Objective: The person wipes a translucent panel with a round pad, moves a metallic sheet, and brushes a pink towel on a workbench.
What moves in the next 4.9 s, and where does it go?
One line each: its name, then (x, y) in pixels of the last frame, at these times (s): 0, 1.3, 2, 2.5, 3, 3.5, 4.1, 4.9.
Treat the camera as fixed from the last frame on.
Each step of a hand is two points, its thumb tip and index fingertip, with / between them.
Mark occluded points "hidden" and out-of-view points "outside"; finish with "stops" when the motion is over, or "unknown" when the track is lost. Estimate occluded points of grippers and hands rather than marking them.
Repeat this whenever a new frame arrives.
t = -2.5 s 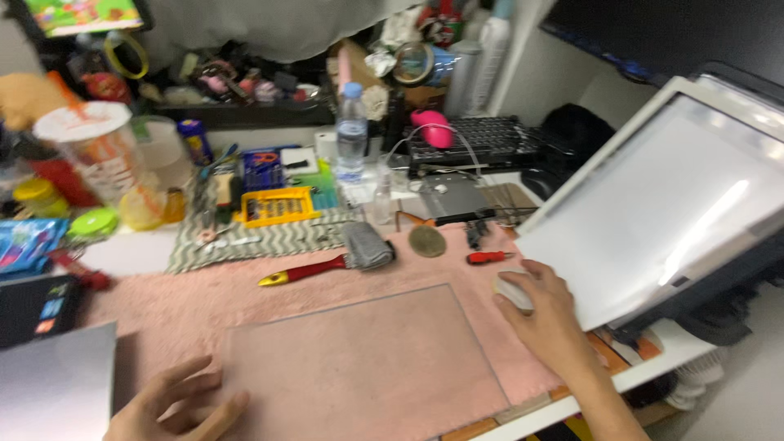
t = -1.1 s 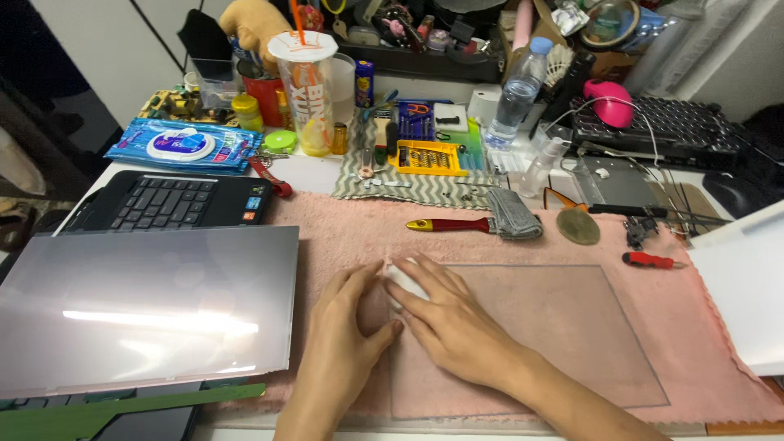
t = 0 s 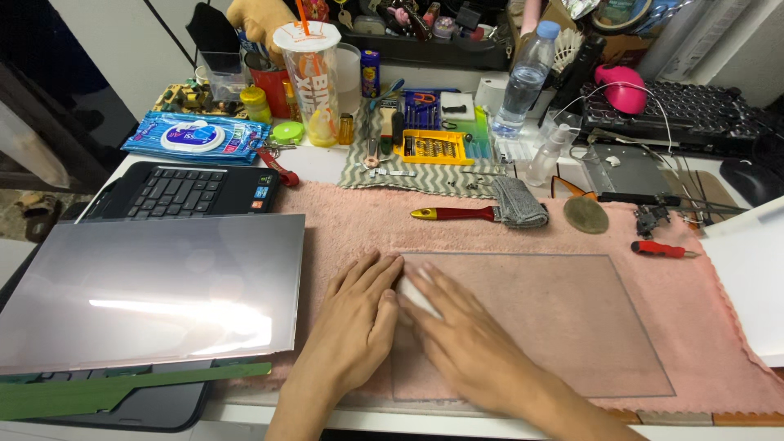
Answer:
round white and yellow pad: (419, 298) (461, 348) (458, 294) (467, 275) (492, 308) (499, 300) (546, 374) (586, 347)
left hand: (390, 295)/(402, 261) (394, 305)/(403, 265) (397, 307)/(396, 262) (403, 312)/(400, 267) (406, 317)/(399, 268) stops
right hand: (422, 335)/(392, 294) (466, 383)/(431, 343) (461, 321)/(438, 284) (465, 300)/(440, 264) (496, 337)/(464, 301) (498, 327)/(472, 289) (552, 403)/(515, 369) (593, 369)/(549, 334)

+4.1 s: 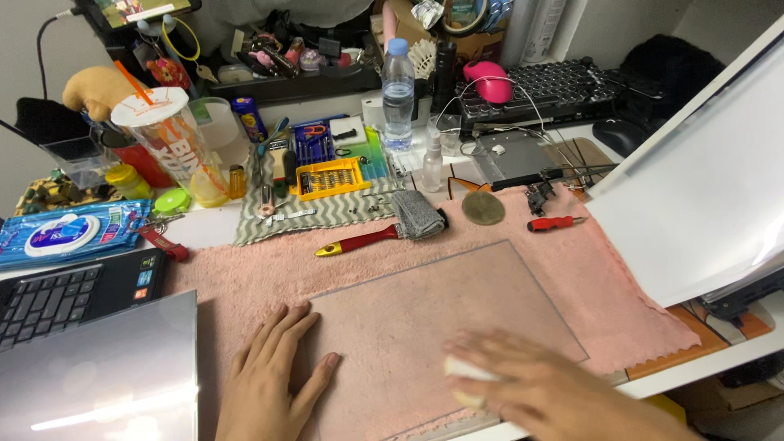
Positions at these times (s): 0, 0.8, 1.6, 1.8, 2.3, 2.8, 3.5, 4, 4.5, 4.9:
round white and yellow pad: (472, 380) (502, 340) (467, 270) (453, 306) (508, 279) (531, 317) (334, 313) (500, 259) (372, 306) (371, 322)
left hand: (334, 361)/(314, 313) (333, 364)/(315, 313) (333, 362)/(315, 311) (333, 358)/(315, 311) (333, 360)/(314, 310) (335, 358)/(310, 313) (341, 358)/(280, 291) (338, 358)/(298, 295) (368, 390)/(304, 297) (363, 394)/(284, 289)
right hand: (482, 407)/(442, 384) (512, 360)/(467, 337) (468, 286)/(441, 265) (462, 322)/(427, 300) (509, 299)/(487, 269) (536, 344)/(513, 314) (347, 339)/(312, 318) (513, 278)/(485, 245) (378, 332)/(351, 301) (372, 345)/(345, 326)

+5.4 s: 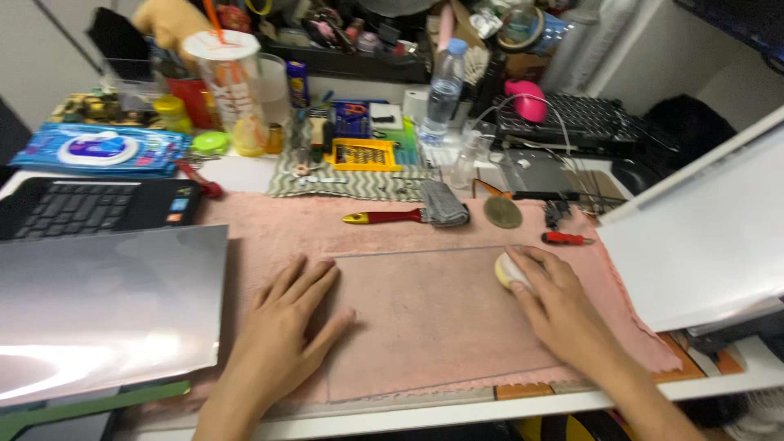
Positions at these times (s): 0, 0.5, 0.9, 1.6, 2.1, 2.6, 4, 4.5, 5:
translucent rectangular panel: (443, 312) (443, 312) (443, 312) (443, 312) (443, 312) (437, 311) (425, 289) (420, 290) (395, 304)
round white and yellow pad: (513, 271) (359, 317) (543, 298) (398, 331) (437, 346) (554, 317) (490, 214) stops
left hand: (350, 319)/(337, 269) (306, 311)/(331, 270) (326, 306)/(335, 270) (335, 303)/(335, 268) (335, 309)/(335, 274) (337, 312)/(315, 272) (290, 302)/(301, 272) (283, 308)/(294, 276) (278, 307)/(287, 278)
right hand: (516, 287)/(508, 250) (366, 346)/(339, 313) (549, 320)/(530, 285) (386, 363)/(375, 323) (436, 375)/(424, 331) (547, 330)/(538, 282) (577, 282)/(552, 245) (583, 278)/(549, 247) (548, 272)/(555, 229)

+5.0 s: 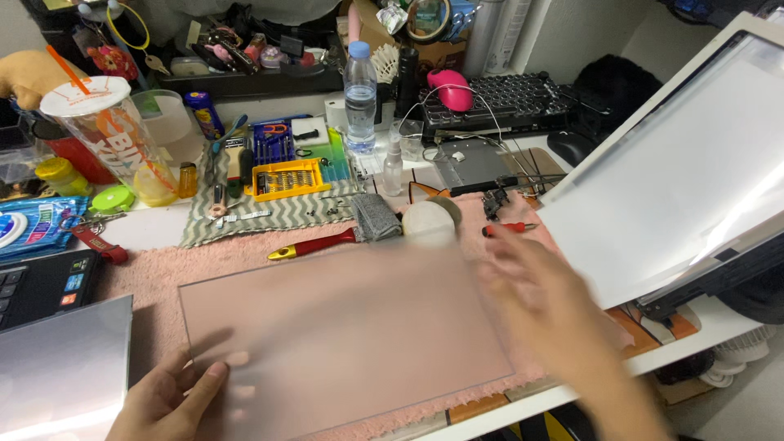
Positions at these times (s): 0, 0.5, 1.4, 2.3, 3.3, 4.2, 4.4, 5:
translucent rectangular panel: (343, 337) (334, 350) (365, 353) (371, 352) (371, 348) (364, 355) (367, 354) (363, 345)
left hand: (220, 366)/(228, 330) (222, 377)/(229, 342) (252, 368)/(251, 356) (263, 376)/(229, 351) (251, 379)/(217, 350) (255, 386)/(217, 360) (251, 378)/(224, 353) (257, 385)/(240, 359)
right hand: (485, 277)/(489, 227) (381, 343)/(380, 287) (453, 321)/(449, 267) (288, 365)/(287, 304) (333, 365)/(326, 305) (489, 316)/(501, 264) (435, 342)/(433, 285) outside/(368, 363)

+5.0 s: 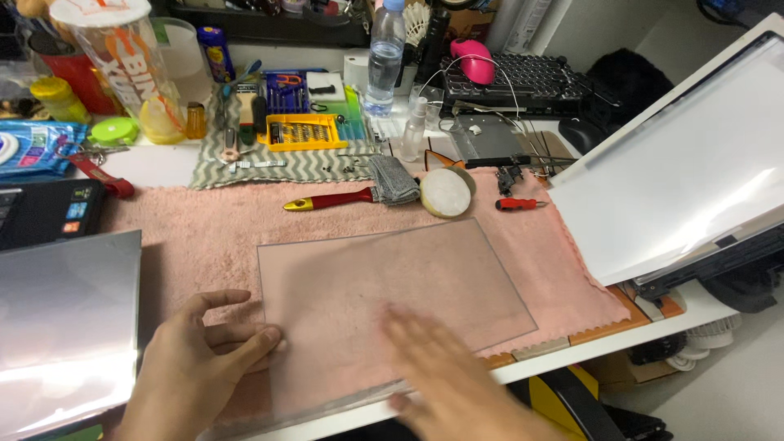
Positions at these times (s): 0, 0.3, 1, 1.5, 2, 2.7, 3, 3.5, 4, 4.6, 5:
translucent rectangular panel: (386, 300) (381, 308) (381, 310) (407, 238) (414, 320) (411, 327) (413, 326) (406, 328) (412, 327) (369, 318) (370, 315)
left hand: (274, 332)/(255, 307) (274, 333)/(257, 307) (259, 327)/(260, 312) (235, 293)/(237, 284) (280, 373)/(281, 351) (288, 384)/(294, 361) (274, 385)/(292, 360) (281, 375)/(287, 361) (270, 392)/(288, 357) (215, 349)/(236, 333) (226, 355)/(242, 332)
right hand: (377, 402)/(380, 322) (507, 339)/(501, 284) (500, 266)/(501, 238) (549, 251)/(549, 228) (447, 299)/(415, 264) (487, 270)/(481, 225) (430, 280)/(424, 223) (395, 328)/(375, 275) (428, 293)/(423, 237) (289, 376)/(277, 294) (474, 307)/(460, 257)

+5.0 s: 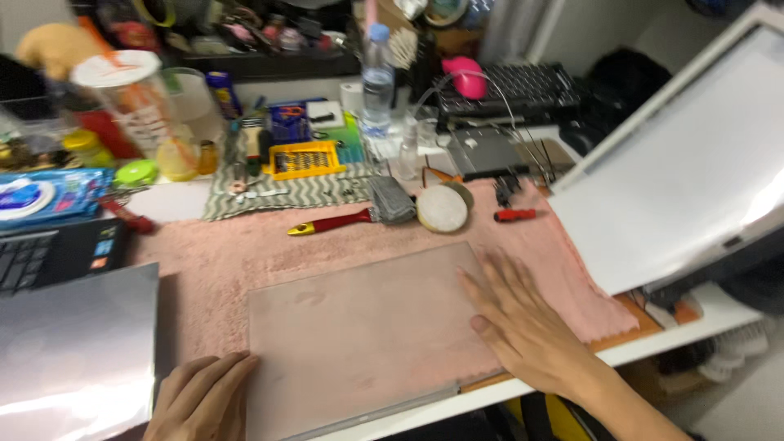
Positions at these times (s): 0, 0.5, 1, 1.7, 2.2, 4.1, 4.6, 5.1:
translucent rectangular panel: (374, 333) (377, 348) (353, 293) (370, 298) (367, 297) (709, 135) (684, 163) (776, 140)
left hand: (238, 378)/(252, 356) (255, 360)/(269, 349) (184, 305)/(186, 306) (217, 312)/(213, 311) (210, 315)/(205, 313) unknown
right hand: (475, 321)/(459, 272) (510, 288)/(489, 256) (575, 252)/(486, 259) (580, 327)/(528, 271) (583, 332)/(541, 266) outside outside (734, 128)/(721, 100)

